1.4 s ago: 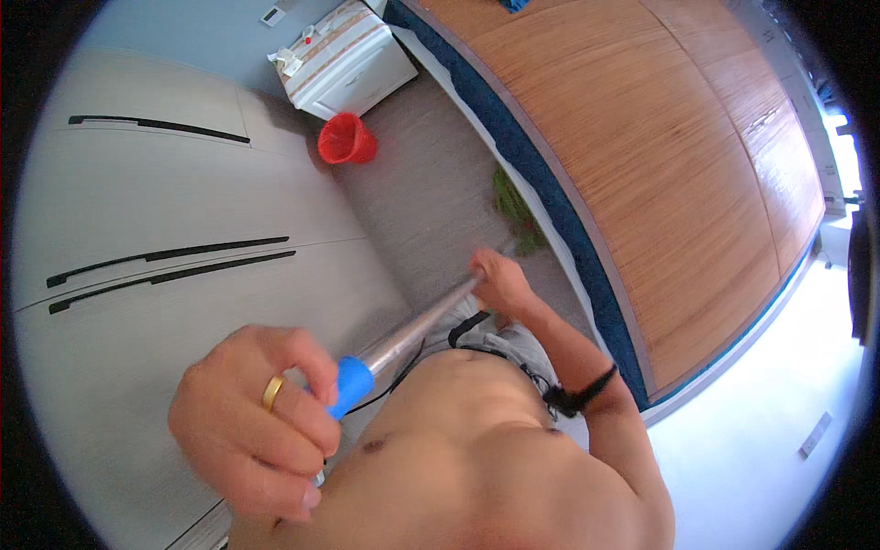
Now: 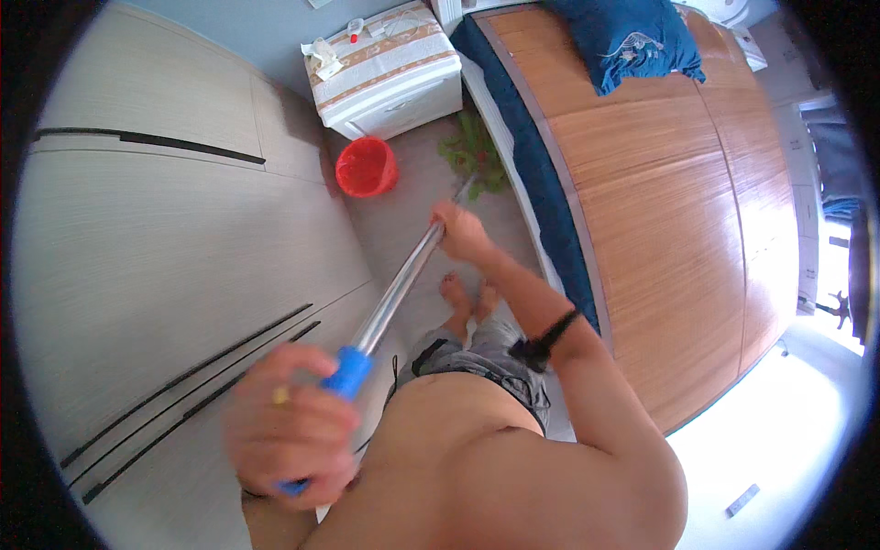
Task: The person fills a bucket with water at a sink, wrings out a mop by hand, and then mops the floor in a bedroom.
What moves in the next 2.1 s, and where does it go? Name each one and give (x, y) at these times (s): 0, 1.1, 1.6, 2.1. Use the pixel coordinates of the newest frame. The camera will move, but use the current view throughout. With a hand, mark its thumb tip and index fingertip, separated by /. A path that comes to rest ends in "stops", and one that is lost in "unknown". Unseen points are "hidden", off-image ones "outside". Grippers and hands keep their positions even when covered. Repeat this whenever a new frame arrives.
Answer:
mop with metal pole, blue grip and green head: (424, 252) (368, 229) (452, 367) (453, 351)
left hand: (345, 446)/(341, 452) (346, 391)/(335, 389) (373, 438)/(371, 422) (345, 434)/(327, 415)
right hand: (439, 234)/(437, 222) (378, 203)/(378, 192) (474, 355)/(474, 339) (465, 335)/(472, 324)

